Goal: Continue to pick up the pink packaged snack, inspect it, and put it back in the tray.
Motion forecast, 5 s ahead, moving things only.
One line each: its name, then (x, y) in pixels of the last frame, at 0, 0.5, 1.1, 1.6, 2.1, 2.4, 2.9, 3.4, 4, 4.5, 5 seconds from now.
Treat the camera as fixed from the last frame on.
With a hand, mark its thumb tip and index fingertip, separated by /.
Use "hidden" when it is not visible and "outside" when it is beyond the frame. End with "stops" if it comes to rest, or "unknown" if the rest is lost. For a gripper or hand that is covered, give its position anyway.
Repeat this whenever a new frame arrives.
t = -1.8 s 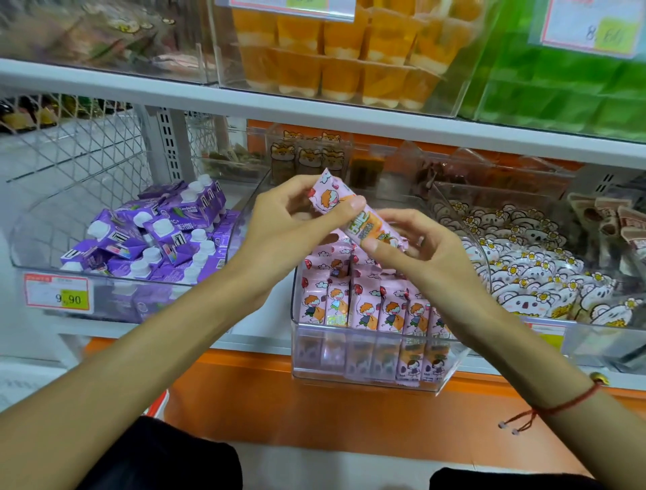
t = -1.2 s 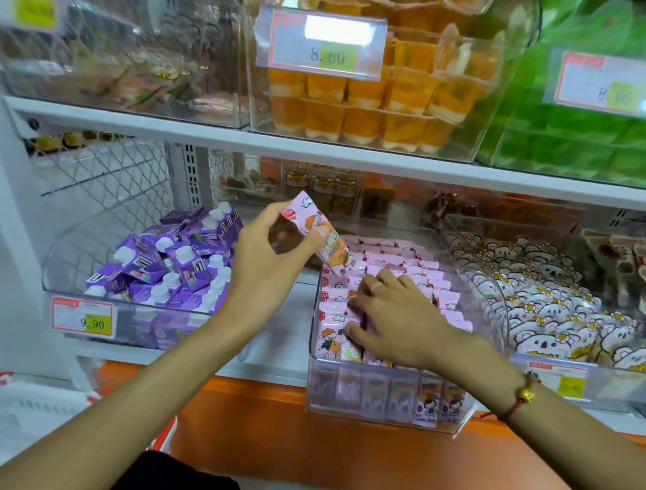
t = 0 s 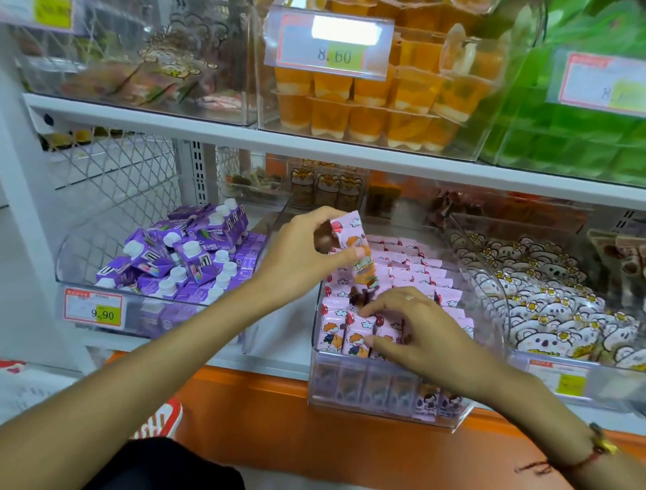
pink cartoon snack packet: (355, 253) (366, 296) (368, 316) (371, 342) stops
pink cartoon snack packet: (354, 352) (354, 352) (354, 352) (381, 253) (396, 273) (400, 259) (404, 267) (402, 284) (404, 286) (384, 245) (399, 264)
left hand: (364, 252)/(356, 225) (370, 302)/(369, 274) (376, 324)/(368, 297) (378, 231)/(371, 213) (381, 270)/(390, 247) (409, 291)/(398, 244) (411, 288)/(403, 250) (405, 269)/(410, 264) (391, 295)/(399, 263) (387, 263)/(388, 240) (395, 265)/(390, 223)
right hand: (359, 336)/(353, 311) (362, 336)/(355, 312) (372, 328)/(376, 292) (413, 259)/(390, 252) (401, 269)/(390, 259) (398, 269)/(401, 260) (398, 275)/(410, 256) (412, 269)/(402, 265) (404, 301)/(410, 274) (409, 284)/(408, 254) (426, 282)/(407, 275)

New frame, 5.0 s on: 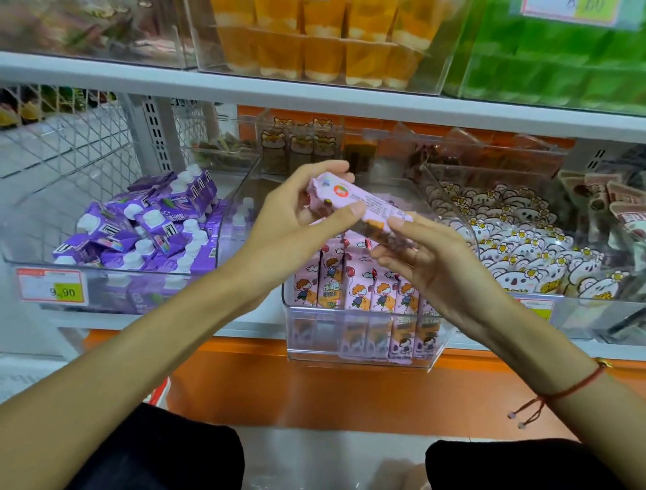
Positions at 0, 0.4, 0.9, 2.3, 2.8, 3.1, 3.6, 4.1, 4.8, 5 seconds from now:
pink cartoon snack packet: (361, 210) (350, 211) (327, 228) (330, 296) stops
pink cartoon snack packet: hidden hidden hidden hidden (352, 204) (349, 177) (384, 205) (373, 222) (365, 199) (369, 198)
left hand: (357, 211)/(351, 168) (361, 204)/(351, 187) (349, 238)/(343, 202) (299, 226)/(302, 212) (298, 227)/(299, 211) (300, 229)/(299, 213) (384, 217)/(362, 179) (377, 244)/(371, 209) (370, 221)/(362, 185) (365, 221)/(368, 186)
right hand: (390, 225)/(373, 222) (372, 228)/(365, 212) (343, 286)/(340, 250) (355, 209)/(339, 202) (346, 193)/(350, 197) (360, 158)/(356, 158) (410, 182)/(406, 185) (409, 196)/(402, 196) (372, 212)/(373, 181) (373, 210)/(380, 183)

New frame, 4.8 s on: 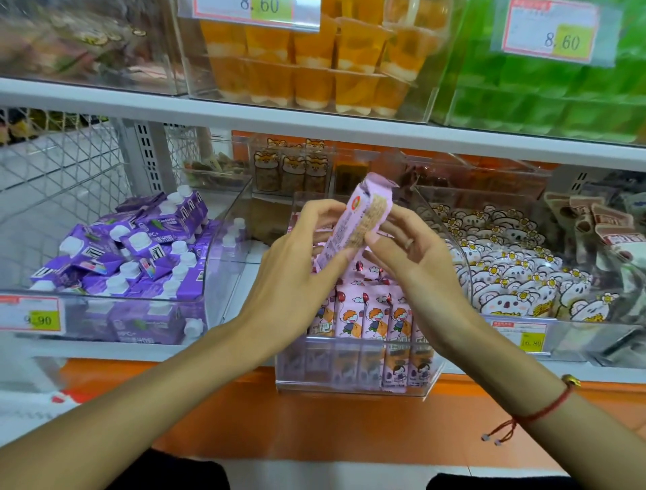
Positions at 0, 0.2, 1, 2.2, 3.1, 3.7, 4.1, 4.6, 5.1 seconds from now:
pink cartoon snack packet: (355, 224) (360, 222) (351, 226) (343, 222) (336, 198) (343, 204) hidden hidden hidden
pink cartoon snack packet: hidden hidden hidden hidden hidden hidden hidden (336, 198) (339, 243)
left hand: (361, 246)/(353, 210) (356, 246)/(359, 210) (343, 246)/(348, 209) (326, 212)/(323, 201) (338, 206)/(326, 185) (343, 204)/(344, 185) (342, 220)/(342, 218) (331, 173)/(331, 178) (319, 204)/(324, 199)
right hand: (363, 237)/(364, 205) (364, 235)/(370, 208) (354, 237)/(356, 197) (374, 229)/(360, 234) (342, 279)/(350, 243) (341, 279)/(344, 241) (350, 271)/(346, 241) (353, 272)/(349, 241) (337, 236)/(328, 223)

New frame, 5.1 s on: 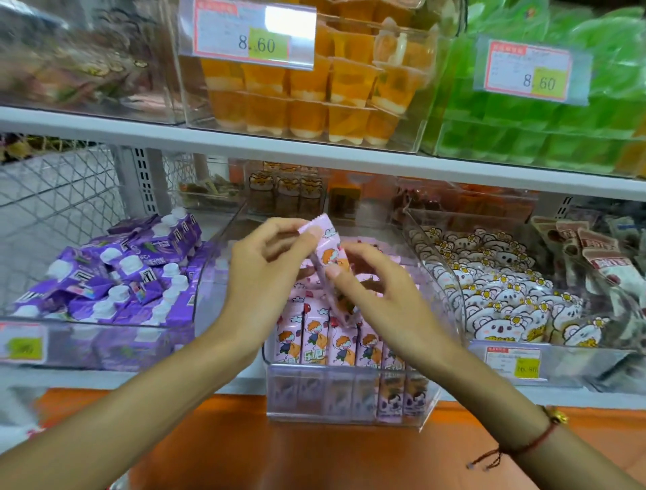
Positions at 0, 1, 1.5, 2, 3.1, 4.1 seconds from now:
pink cartoon snack packet: (332, 269) (351, 258) (349, 247) (348, 252) (336, 242) (318, 219)
left hand: (312, 230)/(317, 225) (359, 286)/(348, 243) (347, 273)/(347, 233) (341, 277)/(342, 237) (344, 257)/(329, 238) (321, 226)/(304, 203)
right hand: (329, 262)/(321, 248) (359, 251)/(361, 238) (367, 254)/(365, 225) (362, 273)/(359, 234) (331, 287)/(341, 235) (336, 307)/(336, 281)

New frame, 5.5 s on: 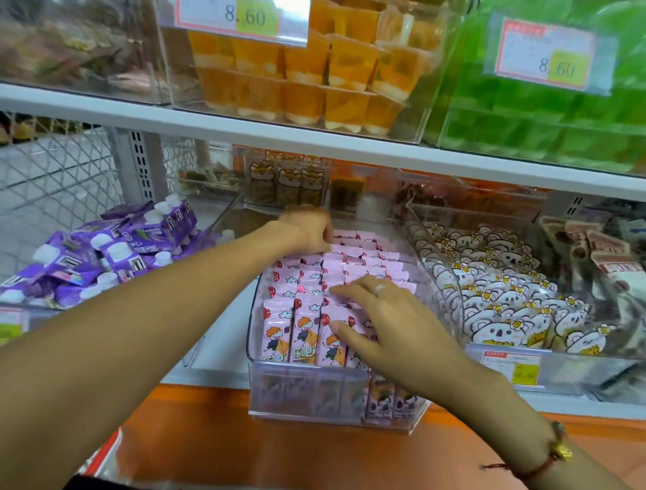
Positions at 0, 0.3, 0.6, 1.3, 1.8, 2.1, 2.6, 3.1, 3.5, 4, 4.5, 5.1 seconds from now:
pink cartoon snack packet: hidden (330, 227) (314, 211) (353, 263) (353, 254) (352, 257) (361, 271) (350, 250) (340, 242) (350, 240) (303, 209) (312, 222)
left hand: (334, 244)/(331, 243) (329, 203)/(329, 206) (293, 179)/(294, 175) (345, 276)/(348, 238) (344, 273)/(341, 241) (359, 280)/(347, 243) (355, 264)/(363, 257) (343, 266)/(353, 234) (341, 264)/(342, 230) (331, 248)/(324, 196) (302, 215)/(279, 197) (320, 220)/(302, 199)
right hand: (327, 315)/(323, 279) (331, 318)/(325, 282) (331, 315)/(325, 281) (349, 258)/(337, 260) (369, 243)/(350, 231) (354, 253)/(364, 239) (367, 247)/(364, 247) (359, 257)/(357, 227) (341, 277)/(353, 224) (373, 252)/(358, 241) (347, 236)/(350, 225) (327, 263)/(327, 255)

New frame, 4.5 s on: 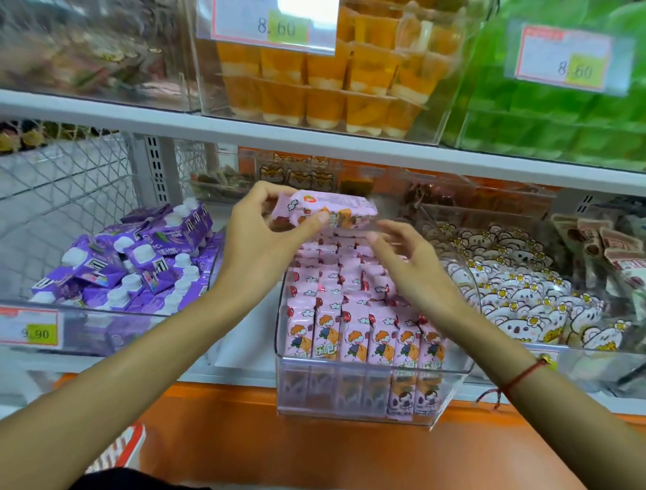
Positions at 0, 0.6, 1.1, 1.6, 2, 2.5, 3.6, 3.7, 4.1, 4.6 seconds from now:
pink cartoon snack packet: (325, 209) (329, 222) hidden hidden hidden hidden hidden hidden hidden hidden
pink cartoon snack packet: hidden hidden hidden hidden (347, 239) (323, 249) (365, 248) (365, 251) (366, 258) (363, 239)
left hand: (325, 215)/(302, 198) (337, 220)/(319, 200) (349, 252)/(347, 239) (357, 258)/(352, 256) (352, 203)/(346, 203) (309, 205)/(309, 212) (359, 269)/(358, 236) (371, 276)/(360, 234) (358, 240)/(360, 230) (360, 254)/(367, 219)
right hand: (366, 235)/(368, 224) (344, 262)/(342, 254) (355, 267)/(350, 251) (355, 280)/(351, 257) (356, 279)/(351, 258) (368, 237)/(356, 227) (369, 248)/(366, 232) (364, 251)/(374, 232) (376, 240)/(372, 239) (369, 251)/(368, 218)

